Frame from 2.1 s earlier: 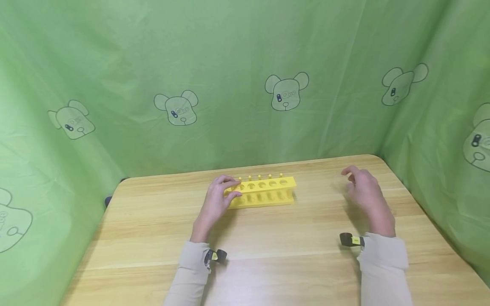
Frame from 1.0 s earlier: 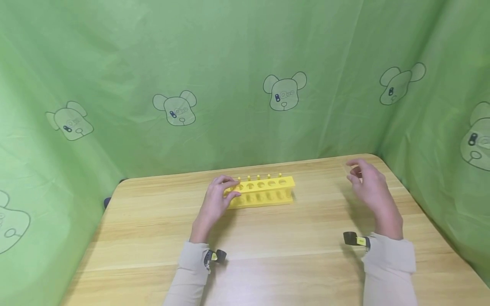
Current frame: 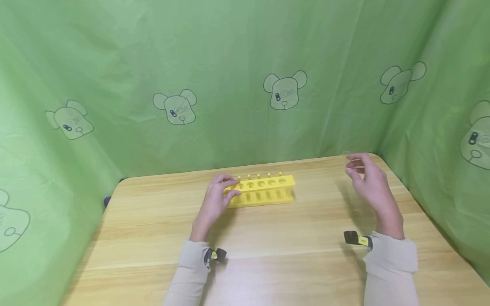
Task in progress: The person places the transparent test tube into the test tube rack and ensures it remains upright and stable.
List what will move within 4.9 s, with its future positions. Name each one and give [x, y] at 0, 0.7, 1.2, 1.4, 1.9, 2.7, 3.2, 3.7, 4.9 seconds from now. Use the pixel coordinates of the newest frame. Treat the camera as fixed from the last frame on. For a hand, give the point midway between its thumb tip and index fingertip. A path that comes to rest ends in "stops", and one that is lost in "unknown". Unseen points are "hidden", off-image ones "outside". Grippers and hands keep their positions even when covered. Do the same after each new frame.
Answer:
transparent test tube: [348, 179] [349, 177] [349, 176] [349, 175] [350, 172] [351, 170] [348, 167] [343, 166] [340, 161]
right hand: [359, 162] [361, 161] [362, 160] [364, 159] [364, 156] [365, 154] [363, 152] [357, 151] [356, 146]

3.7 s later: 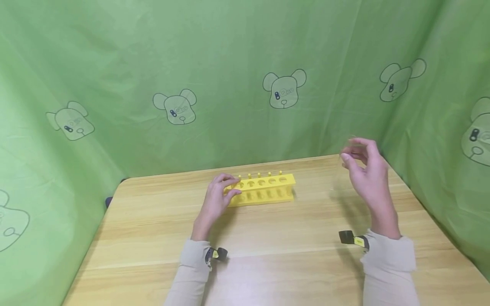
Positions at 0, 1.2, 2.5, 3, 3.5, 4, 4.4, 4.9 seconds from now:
transparent test tube: [343, 164] [340, 159] [333, 157] [328, 156] [324, 156] [320, 157] [319, 156] [314, 158]
right hand: [357, 149] [355, 144] [348, 142] [342, 142] [339, 141] [335, 142] [334, 142] [328, 144]

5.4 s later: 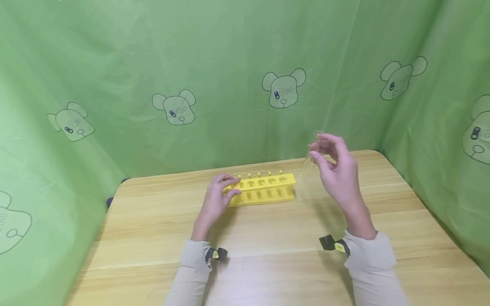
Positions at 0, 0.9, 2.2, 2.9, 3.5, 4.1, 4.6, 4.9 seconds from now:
transparent test tube: [309, 158] [306, 155] [300, 156] [294, 155] [292, 156] [289, 157] stops
right hand: [325, 144] [322, 142] [314, 142] [307, 142] [303, 143] [299, 143] stops

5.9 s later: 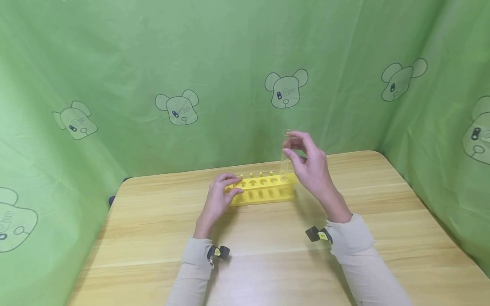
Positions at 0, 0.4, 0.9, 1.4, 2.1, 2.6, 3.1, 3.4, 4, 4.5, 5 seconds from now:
transparent test tube: [286, 156] [285, 155] [282, 155] [280, 155] [278, 157] [276, 156] [275, 156] [275, 156] [271, 156] [269, 156] [266, 158]
right hand: [296, 143] [295, 142] [293, 143] [290, 143] [287, 144] [286, 144] [285, 144] [285, 144] [281, 144] [280, 145] [276, 146]

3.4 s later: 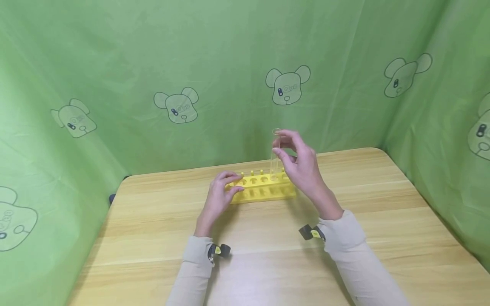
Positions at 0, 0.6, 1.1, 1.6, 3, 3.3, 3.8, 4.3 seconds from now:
transparent test tube: [276, 154] [272, 154] [270, 155] [267, 156] [264, 164] stops
right hand: [286, 142] [282, 142] [281, 143] [277, 144] [274, 151] stops

